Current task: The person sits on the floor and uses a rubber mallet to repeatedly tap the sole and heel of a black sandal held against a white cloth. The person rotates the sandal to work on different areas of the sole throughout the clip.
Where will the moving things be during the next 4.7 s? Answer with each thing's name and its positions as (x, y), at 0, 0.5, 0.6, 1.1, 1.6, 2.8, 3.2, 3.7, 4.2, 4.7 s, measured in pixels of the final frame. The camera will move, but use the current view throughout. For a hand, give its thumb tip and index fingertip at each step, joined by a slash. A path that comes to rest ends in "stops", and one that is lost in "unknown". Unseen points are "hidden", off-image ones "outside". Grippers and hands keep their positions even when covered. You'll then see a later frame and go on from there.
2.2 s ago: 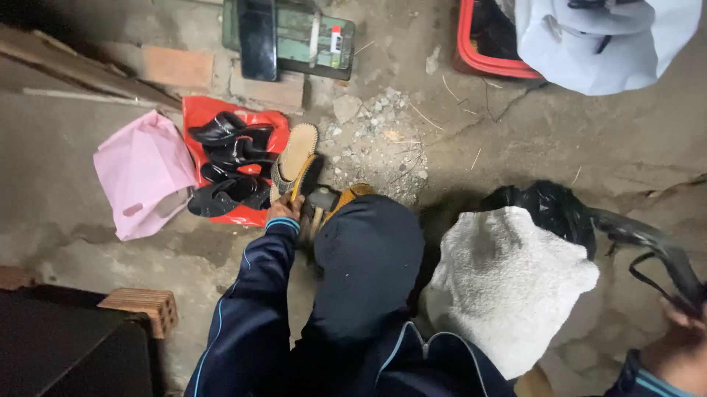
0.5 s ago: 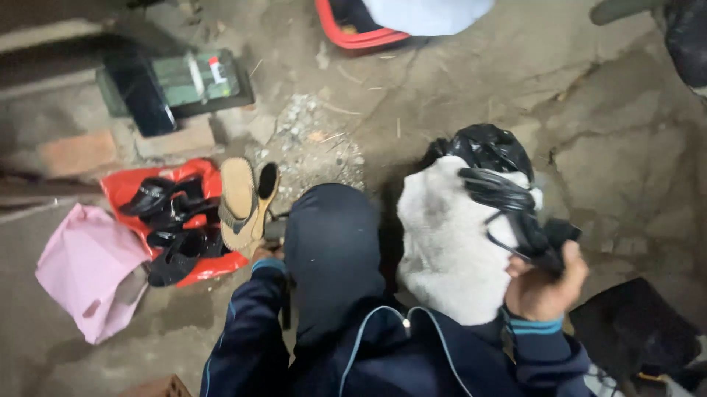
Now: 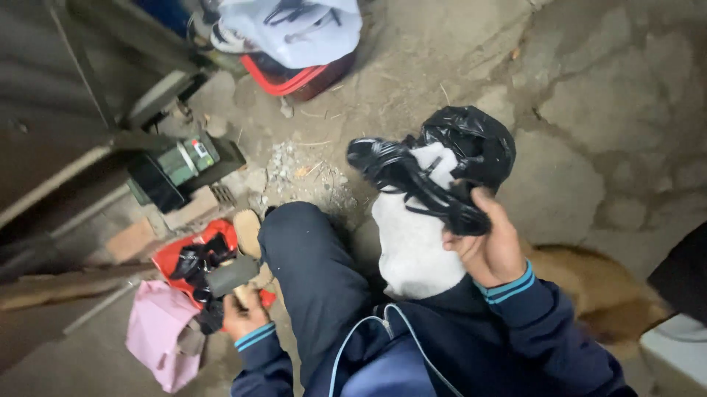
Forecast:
black strappy heeled sandal: (418, 185) (430, 189) (437, 193) (426, 201) (426, 209) (406, 189) (415, 184) (438, 178) stops
rubber mallet with wooden handle: (234, 278) (442, 223) (452, 227) (411, 218) (399, 205) (457, 238) (430, 270) (427, 246) (420, 206) (420, 197)
left hand: (253, 287)/(246, 294) (416, 247)/(411, 249) (425, 248)/(422, 244) (401, 232)/(397, 227) (384, 229)/(385, 238) (428, 266)/(425, 244) (418, 283)/(419, 268) (422, 262)/(419, 257) (414, 231)/(401, 253) (406, 217)/(401, 223)
right hand: (475, 189)/(454, 197) (492, 215)/(474, 207) (504, 227)/(495, 206) (429, 232)/(454, 195) (423, 234)/(444, 204) (435, 217)/(440, 186) (436, 223)/(448, 190) (461, 216)/(478, 185) (449, 219)/(476, 188) (453, 222)/(479, 192)

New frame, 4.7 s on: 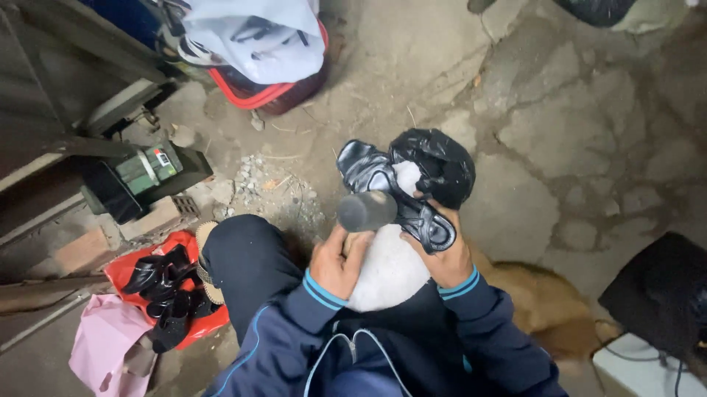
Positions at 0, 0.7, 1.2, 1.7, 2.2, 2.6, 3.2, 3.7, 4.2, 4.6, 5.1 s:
black strappy heeled sandal: (395, 195) (405, 213) (407, 225) (407, 229) (409, 219) (420, 229) (430, 242) (439, 247) (436, 245) (422, 246) (406, 239)
rubber mallet with wooden handle: (366, 213) (352, 223) (371, 207) (376, 211) (364, 239) (361, 229) (350, 204) (367, 200) (367, 190) (355, 182) (376, 202)
left hand: (356, 231)/(353, 237) (357, 241)/(352, 260) (363, 233)/(360, 241) (370, 234)/(370, 238) (354, 262)/(357, 265) (359, 252)/(356, 244) (349, 227)/(338, 243) (357, 224)/(346, 236) (359, 213)/(351, 204) (354, 208)/(350, 204) (374, 222)/(356, 222)
right hand: (406, 237)/(431, 209) (404, 255)/(429, 236) (398, 254)/(419, 233) (396, 253)/(419, 236) (401, 258)/(428, 236) (416, 268)/(442, 253) (435, 279)/(459, 276) (445, 284)/(466, 271) (440, 280)/(458, 266) (426, 277)/(446, 262) (417, 270)/(433, 247)

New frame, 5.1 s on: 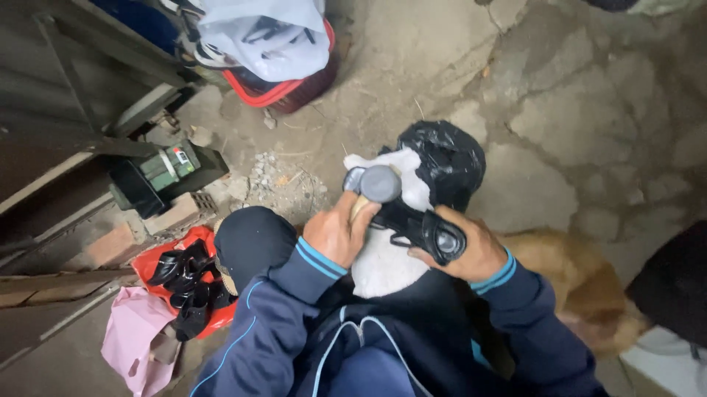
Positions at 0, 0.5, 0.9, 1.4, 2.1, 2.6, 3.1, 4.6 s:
black strappy heeled sandal: (409, 219) (393, 205) (364, 172) (355, 169) (371, 176) (376, 176) (379, 173) (398, 185)
rubber mallet with wooden handle: (378, 185) (355, 164) (376, 183) (389, 200) (405, 237) (421, 258) (401, 248) (356, 193)
left hand: (376, 204)/(359, 206) (350, 189)/(352, 189) (362, 201)/(366, 201) (372, 215)/(368, 223) (383, 256)/(389, 237) (400, 269)/(403, 239) (386, 262)/(385, 259) (356, 220)/(358, 237)
right hand: (420, 250)/(435, 227) (388, 226)/(416, 213) (378, 220)/(403, 199) (377, 219)/(386, 178) (388, 212)/(390, 175) (388, 219)/(394, 170) (392, 212)/(398, 164) (395, 217)/(406, 174)

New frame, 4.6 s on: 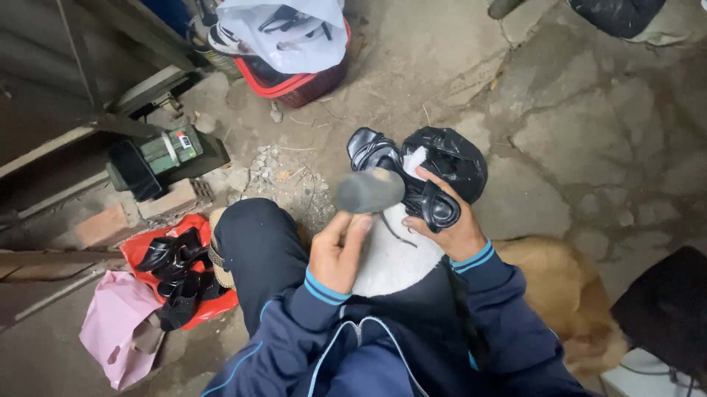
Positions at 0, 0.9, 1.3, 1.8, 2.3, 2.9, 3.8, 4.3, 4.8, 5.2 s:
black strappy heeled sandal: (409, 190) (429, 203) (425, 202) (441, 215) (453, 229) (449, 223) (449, 236) (432, 227) (410, 216) (403, 208)
rubber mallet with wooden handle: (369, 193) (382, 205) (390, 201) (399, 214) (369, 198) (389, 207) (375, 177) (380, 170) (381, 178) (371, 171)
left hand: (366, 220)/(367, 237) (379, 226)/(365, 249) (385, 224)/(381, 234) (384, 239)/(383, 220) (369, 225)/(366, 230) (379, 233)/(375, 216) (371, 205)/(371, 203) (371, 197)/(368, 195) (380, 207)/(372, 207) (368, 204)/(372, 208)
right hand: (403, 220)/(418, 179) (423, 242)/(439, 206) (420, 243)/(438, 203) (440, 262)/(463, 243) (448, 263)/(471, 252) (447, 264)/(469, 250) (456, 282)/(474, 256) (432, 264)/(451, 235) (410, 249)/(428, 225) (392, 232)/(416, 215)

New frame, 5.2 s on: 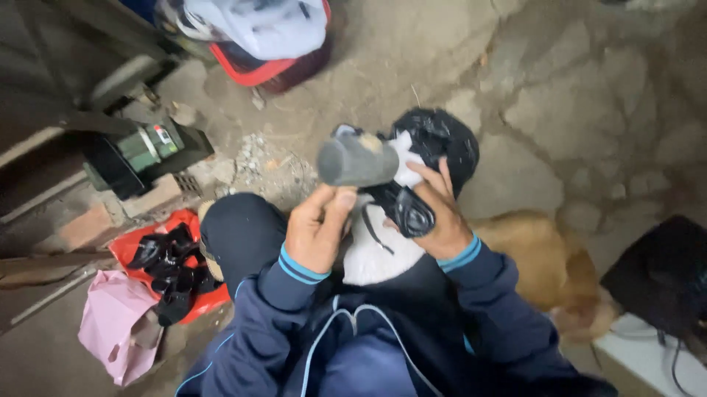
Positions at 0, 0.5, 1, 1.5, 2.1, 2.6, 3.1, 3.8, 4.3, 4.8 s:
black strappy heeled sandal: (392, 198) (353, 169) (367, 178) (382, 171) (390, 179) (390, 176) (419, 196) (432, 209) (443, 222) (440, 219)
rubber mallet with wooden handle: (357, 162) (385, 202) (407, 227) (384, 214) (355, 202) (342, 186) (383, 190) (401, 199) (365, 198) (362, 169)
left hand: (355, 197)/(360, 200) (369, 228)/(371, 226) (384, 253)/(386, 222) (372, 246)/(369, 247) (357, 229)/(354, 239) (346, 213)/(350, 216) (370, 221)/(362, 199) (384, 223)/(376, 195) (361, 225)/(356, 228) (359, 206)/(355, 189)
right hand: (382, 223)/(406, 205) (385, 215)/(389, 184) (394, 222)/(400, 182) (395, 217)/(404, 192) (390, 215)/(408, 195) (392, 214)/(407, 185) (415, 239)/(438, 217) (425, 244)/(442, 209) (443, 263)/(462, 233) (444, 266)/(465, 232)

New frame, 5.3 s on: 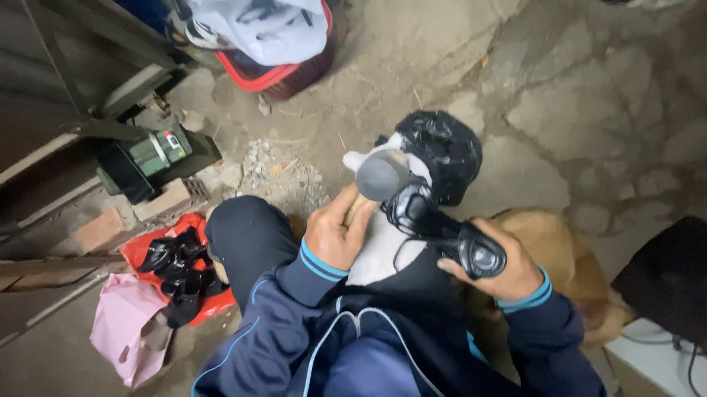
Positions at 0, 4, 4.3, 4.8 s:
black strappy heeled sandal: (440, 226) (401, 184) (401, 179) (422, 191)
rubber mallet with wooden handle: (380, 176) (375, 183) (369, 186) (385, 185)
left hand: (370, 205)/(368, 182) (403, 234)/(380, 203) (394, 235)/(374, 218) (398, 240)/(389, 210)
right hand: (443, 267)/(461, 232) (657, 129)/(623, 115) (437, 172)/(423, 145) (408, 240)/(435, 213)

